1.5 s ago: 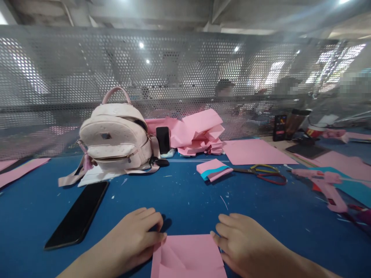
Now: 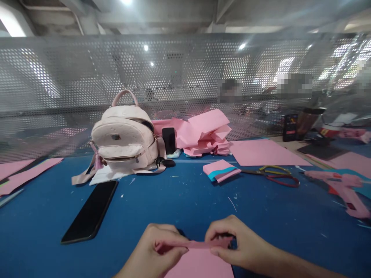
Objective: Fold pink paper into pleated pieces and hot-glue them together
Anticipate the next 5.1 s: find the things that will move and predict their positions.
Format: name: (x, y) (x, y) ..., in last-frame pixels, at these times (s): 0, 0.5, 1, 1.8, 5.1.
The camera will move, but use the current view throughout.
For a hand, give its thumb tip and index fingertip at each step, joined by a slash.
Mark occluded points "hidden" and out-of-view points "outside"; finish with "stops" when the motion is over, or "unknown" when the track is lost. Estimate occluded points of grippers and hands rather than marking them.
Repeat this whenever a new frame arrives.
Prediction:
creased pink paper sheet: (198, 263) (201, 248) (203, 245) (202, 255) (177, 248)
left hand: (187, 248)/(191, 261) (179, 228)/(165, 241) (175, 226)/(167, 238) (175, 241)/(182, 246) (165, 201)/(170, 195)
right hand: (215, 253)/(210, 250) (212, 226)/(224, 231) (212, 222)/(221, 228) (212, 234)/(212, 241) (237, 250)/(229, 229)

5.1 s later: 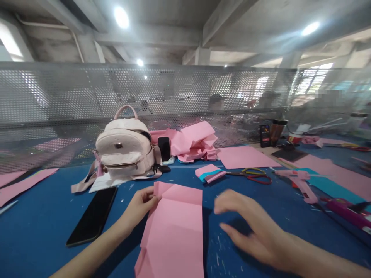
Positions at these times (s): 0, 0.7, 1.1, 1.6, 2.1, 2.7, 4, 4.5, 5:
creased pink paper sheet: (175, 232) (185, 209) (188, 207) (189, 209) (188, 211) (188, 214) (174, 170) (168, 200) (174, 221)
left hand: (165, 195)/(168, 192) (178, 205)/(183, 202) (192, 220)/(180, 222) (195, 230)/(178, 224) (198, 243)/(179, 222) (180, 234)/(181, 225) (139, 162)/(128, 168) (135, 165)/(134, 168) (145, 173)/(146, 175)
right hand: (216, 218)/(212, 208) (189, 197)/(184, 199) (201, 222)/(178, 207) (200, 229)/(180, 217) (198, 222)/(180, 215) (188, 219)/(179, 211) (210, 169)/(217, 180) (222, 173)/(204, 169) (193, 200)/(201, 200)

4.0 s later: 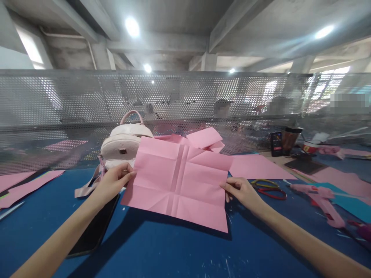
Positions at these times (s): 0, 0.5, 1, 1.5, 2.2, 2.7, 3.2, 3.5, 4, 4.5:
creased pink paper sheet: (179, 181) (171, 217) (178, 241) (185, 226) (186, 227) (186, 223) (185, 224) (185, 224) (185, 220) (184, 217)
left hand: (142, 172)/(131, 177) (138, 175)/(137, 178) (148, 184)/(149, 186) (158, 224)/(161, 215) (160, 218)/(164, 217) (162, 215)/(164, 215) (161, 214)/(161, 219) (161, 214)/(163, 215) (160, 208)/(159, 214) (161, 210)/(155, 215)
right hand: (218, 183)/(226, 196) (233, 192)/(212, 183) (198, 217)/(208, 217) (205, 208)/(199, 204) (201, 209)/(197, 195) (205, 213)/(210, 212) (203, 211)/(208, 212) (203, 209)/(211, 214) (202, 206)/(201, 203) (205, 205)/(201, 194)

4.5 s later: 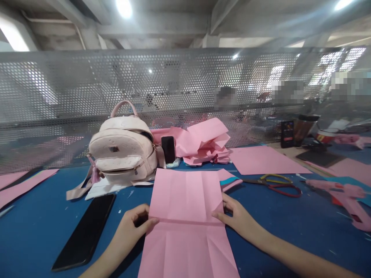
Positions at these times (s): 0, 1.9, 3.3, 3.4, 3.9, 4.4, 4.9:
creased pink paper sheet: (187, 225) (182, 246) (190, 247) (188, 246) (188, 250) (182, 249) (190, 255)
left hand: (159, 217)/(153, 223) (140, 237)/(153, 227) (166, 233)/(169, 216) (161, 223)/(163, 206) (173, 211)/(173, 181) (190, 203)/(178, 199) (202, 209)/(217, 203)
right hand: (211, 211)/(205, 196) (219, 216)/(212, 216) (214, 216)/(221, 220) (213, 216)/(219, 220) (210, 224)/(217, 224) (209, 236)/(210, 234) (212, 235)/(207, 228)

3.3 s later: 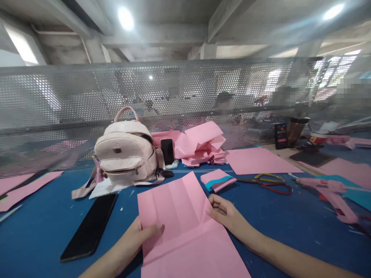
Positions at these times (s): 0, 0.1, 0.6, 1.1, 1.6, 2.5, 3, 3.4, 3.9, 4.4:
creased pink paper sheet: (184, 234) (183, 234) (183, 238) (178, 237) (185, 241) (179, 225) (178, 228) (177, 227) (176, 228) (176, 231)
left hand: (164, 222)/(167, 210) (159, 214)/(162, 201) (170, 203)/(170, 177) (186, 197)/(175, 194) (194, 200)/(207, 194) (199, 277)/(198, 244) (196, 266)/(202, 249) (197, 271)/(202, 250) outside/(202, 251) (187, 257)/(193, 232)
right hand: (205, 207)/(213, 211) (205, 207)/(211, 212) (202, 215)/(210, 216) (202, 225)/(203, 224) (206, 226)/(201, 220) (211, 231)/(199, 212) (208, 229)/(199, 208) (210, 225)/(199, 206) (212, 200)/(218, 205) (212, 218)/(206, 198)

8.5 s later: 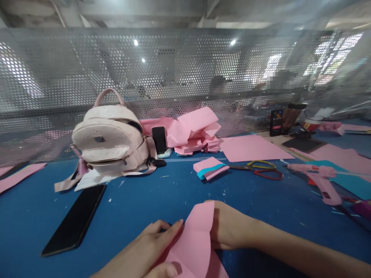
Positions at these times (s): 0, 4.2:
creased pink paper sheet: (190, 249) (165, 253)
right hand: (199, 240)/(201, 236) (196, 227)/(188, 226)

